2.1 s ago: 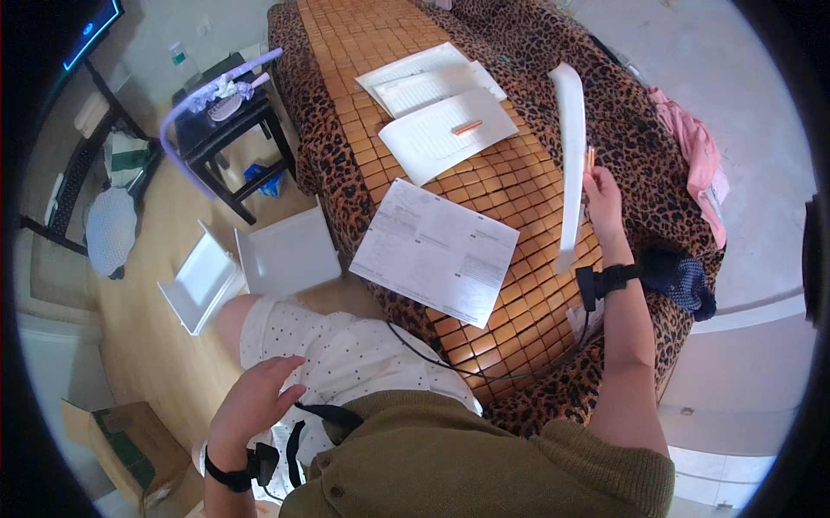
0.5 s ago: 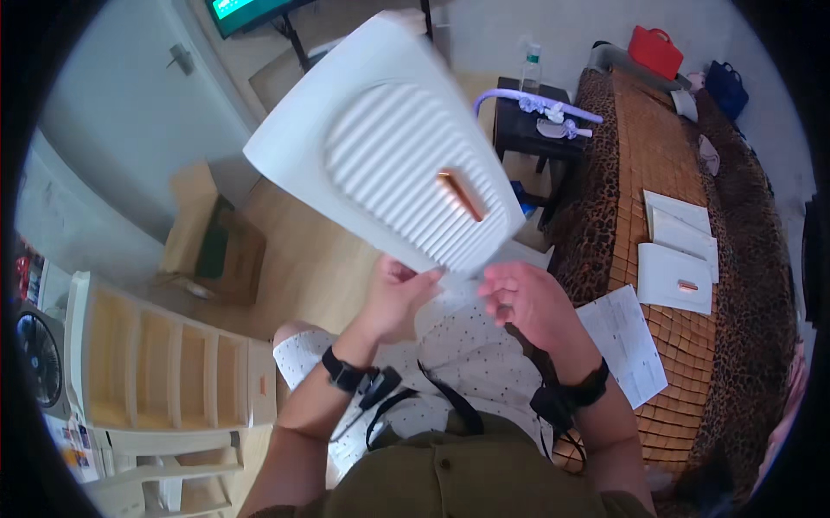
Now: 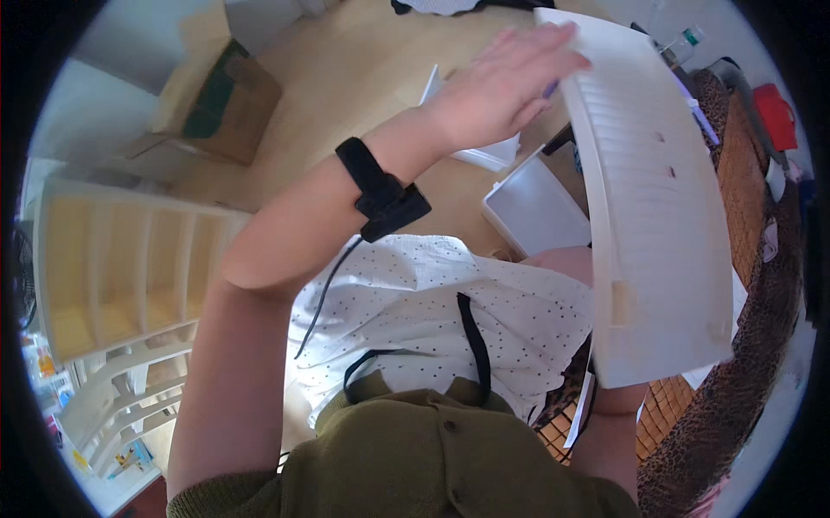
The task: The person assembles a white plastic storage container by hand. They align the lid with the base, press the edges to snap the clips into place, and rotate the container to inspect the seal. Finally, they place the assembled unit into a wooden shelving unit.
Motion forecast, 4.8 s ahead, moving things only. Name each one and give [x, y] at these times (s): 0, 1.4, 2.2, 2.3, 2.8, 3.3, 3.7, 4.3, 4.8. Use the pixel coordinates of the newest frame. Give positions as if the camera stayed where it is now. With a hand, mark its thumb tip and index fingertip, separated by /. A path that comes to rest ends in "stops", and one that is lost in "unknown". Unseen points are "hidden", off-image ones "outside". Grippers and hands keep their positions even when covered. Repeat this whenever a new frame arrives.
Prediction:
white ribbed drawer front with copper handle: [648, 201] [593, 184] [587, 105] [590, 110] [664, 130] [550, 141] [645, 153] [710, 219] [745, 240]
white plastic drawer bin: [480, 150] [457, 114] outside [446, 31] [295, 155] [240, 230] [280, 204] [375, 246] [439, 118]
left hand: [532, 101]/[561, 78] [429, 145]/[427, 143] [384, 96]/[380, 104] [390, 150]/[389, 138] [475, 347]/[464, 283] [466, 405]/[474, 289] [503, 411]/[498, 244] [577, 447]/[551, 260] [512, 367]/[547, 268]
right hand: [629, 268]/[616, 252] [594, 224]/[589, 212] [595, 132]/[578, 114] [593, 160]/[579, 150] [637, 217]/[645, 150] [581, 240]/[580, 232] [656, 252]/[645, 198] [676, 278]/[673, 217] [681, 283]/[673, 250]

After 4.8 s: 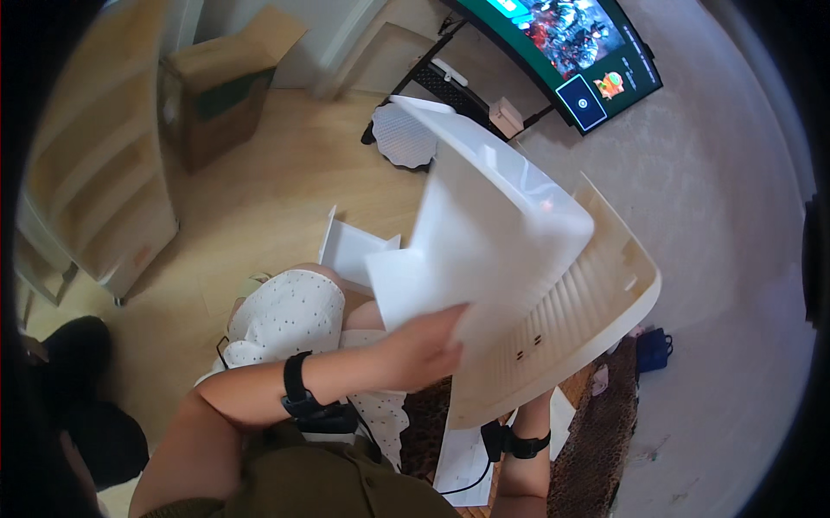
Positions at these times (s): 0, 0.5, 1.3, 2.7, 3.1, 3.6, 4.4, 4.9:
white ribbed drawer front with copper handle: [564, 317] [508, 316] [530, 326] [455, 368] [477, 362] [496, 352] [479, 343] [481, 349]
white plastic drawer bin: [480, 233] [438, 289] [401, 283] [310, 300] [382, 270] [404, 300] [400, 305] [400, 310]
left hand: [459, 351]/[481, 301] [412, 301]/[419, 288] [351, 256]/[371, 242] [284, 415]/[306, 400] [312, 366]/[322, 357] [329, 395]/[344, 388] [333, 408]/[345, 397] [333, 411]/[349, 400]
right hand: [527, 343]/[522, 328] [499, 350]/[488, 331] [544, 400]/[524, 380] [462, 377]/[447, 366] [476, 377]/[464, 363] [515, 348]/[498, 334] [500, 327]/[483, 317] [509, 328]/[491, 319]

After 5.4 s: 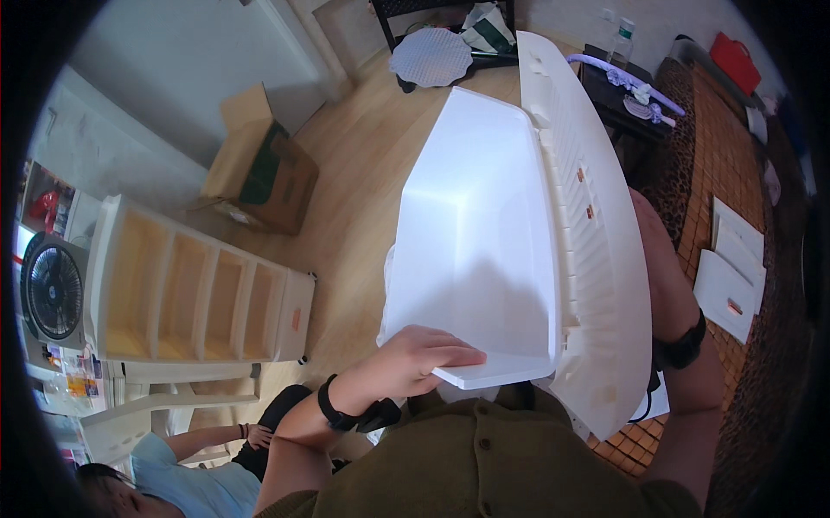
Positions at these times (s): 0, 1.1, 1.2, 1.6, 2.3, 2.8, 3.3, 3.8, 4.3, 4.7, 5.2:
white ribbed drawer front with copper handle: [591, 227] [493, 252] [464, 253] [358, 249] [346, 209] [409, 155] [426, 146] [448, 160] [485, 121] [466, 156] [466, 160]
white plastic drawer bin: [473, 243] [411, 221] [420, 237] [446, 281] [539, 286] [521, 278] [481, 280] [493, 252] stops
left hand: [453, 373]/[481, 357] [357, 328]/[458, 290] [386, 342]/[426, 290] [297, 379]/[342, 310] [261, 296]/[323, 270] [300, 166]/[352, 181] [347, 146]/[382, 157] [360, 150]/[384, 165] [359, 129]/[363, 113] [350, 166]/[353, 161] [345, 178]/[349, 171]
right hand: [608, 187]/[579, 181] [489, 198]/[504, 226] [446, 195]/[472, 224] [439, 115]/[425, 105] [534, 127]/[527, 158] [565, 165]/[548, 197] [538, 226]/[526, 234] [567, 158]/[561, 121] [562, 133]/[559, 129] [549, 163]/[545, 163] [549, 170]/[546, 159]

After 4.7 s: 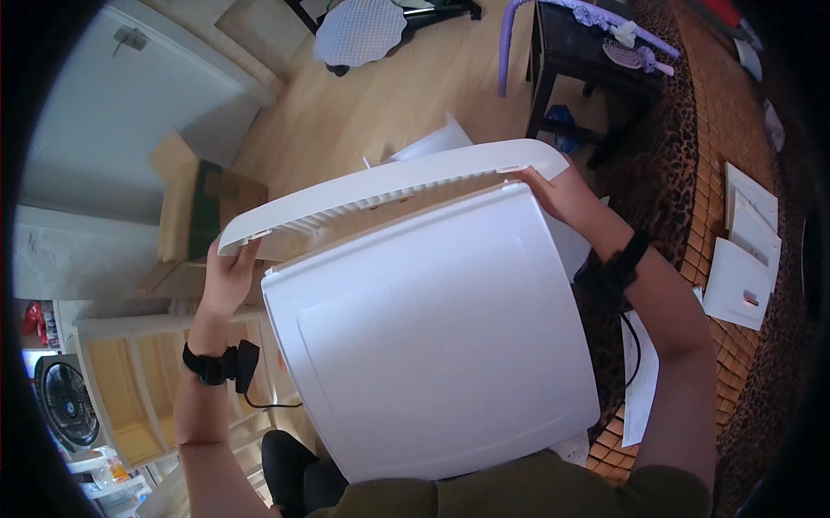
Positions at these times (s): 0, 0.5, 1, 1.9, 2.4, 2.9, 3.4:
white ribbed drawer front with copper handle: [389, 184] [388, 193] [389, 201] [399, 198] [399, 205] [391, 214] [393, 217]
left hand: [254, 238]/[258, 227] [249, 261]/[253, 248] [251, 276]/[255, 252] [285, 265]/[293, 245] [299, 275]/[305, 259] [280, 278]/[288, 265] [281, 279]/[289, 250]
right hand: [510, 165]/[506, 159] [513, 171]/[508, 153] [509, 179]/[501, 164] [534, 169]/[534, 170] [530, 178]/[531, 181] [503, 195]/[491, 180] [510, 210]/[501, 197]

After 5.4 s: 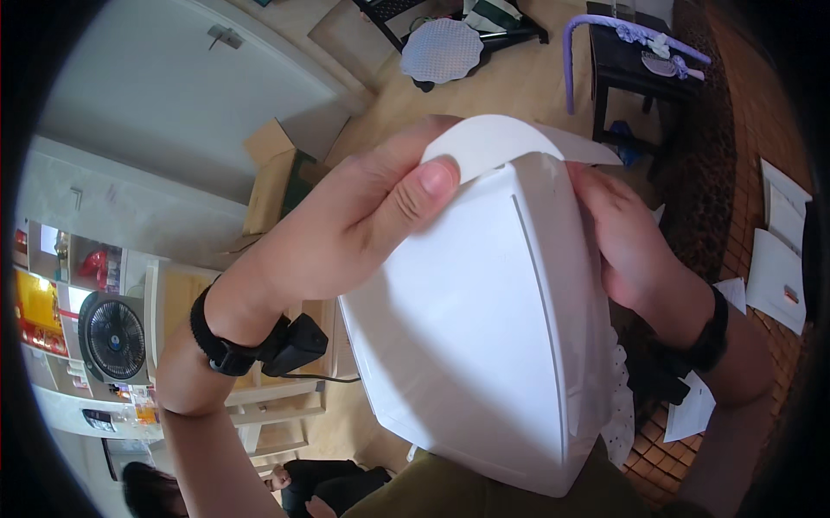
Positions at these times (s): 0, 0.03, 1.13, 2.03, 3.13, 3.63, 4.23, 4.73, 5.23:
white ribbed drawer front with copper handle: [512, 140] [509, 132] [438, 288] [445, 283] [411, 284] [429, 274] [462, 266] [427, 271] [433, 252]
white plastic drawer bin: [480, 324] [477, 322] [529, 267] [568, 277] [546, 276] [535, 289] [590, 283] [571, 281] [574, 266]
left hand: [453, 170]/[468, 137] [436, 166]/[454, 130] [427, 340]/[436, 313] [431, 317]/[433, 289] [426, 331]/[435, 299] [438, 336]/[430, 296] [445, 352]/[441, 301] [400, 345]/[399, 296] [405, 334]/[396, 286]
right hand: [571, 154]/[537, 168] [572, 144]/[537, 157] [559, 432]/[550, 389] [587, 393]/[551, 379] [593, 382]/[550, 370] [523, 392]/[509, 375] [691, 306]/[702, 264] [686, 311]/[695, 230] [684, 292]/[691, 199]

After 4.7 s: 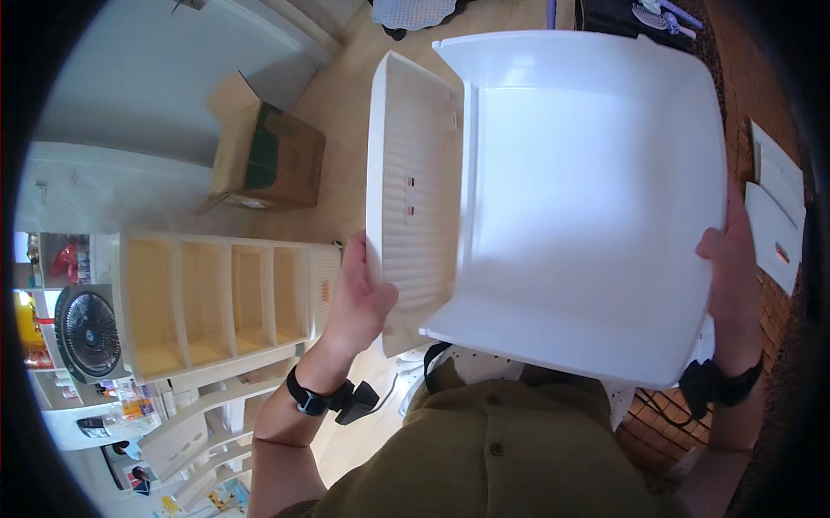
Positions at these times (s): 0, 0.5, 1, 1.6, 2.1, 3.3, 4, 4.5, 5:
white ribbed drawer front with copper handle: [415, 201] [421, 178] [426, 183] [433, 187] [432, 206] [407, 160] [399, 178] [389, 183] [351, 184]
white plastic drawer bin: [577, 207] [586, 186] [589, 193] [584, 214] [579, 230] [544, 198] [542, 206] [573, 205] [584, 195]
left hand: [389, 287]/[383, 232] [393, 274]/[380, 218] [397, 277]/[381, 221] [412, 287]/[390, 201] [411, 290]/[389, 206] [392, 254]/[370, 192] [407, 303]/[384, 267] [368, 270]/[341, 215] [383, 279]/[317, 193]
right hand: [702, 240]/[702, 162] [705, 216]/[700, 129] [705, 229]/[707, 140] [706, 231]/[710, 162] [706, 234]/[708, 172] [686, 220]/[665, 154] [672, 207]/[662, 150] [695, 214]/[675, 166] [685, 234]/[660, 174]

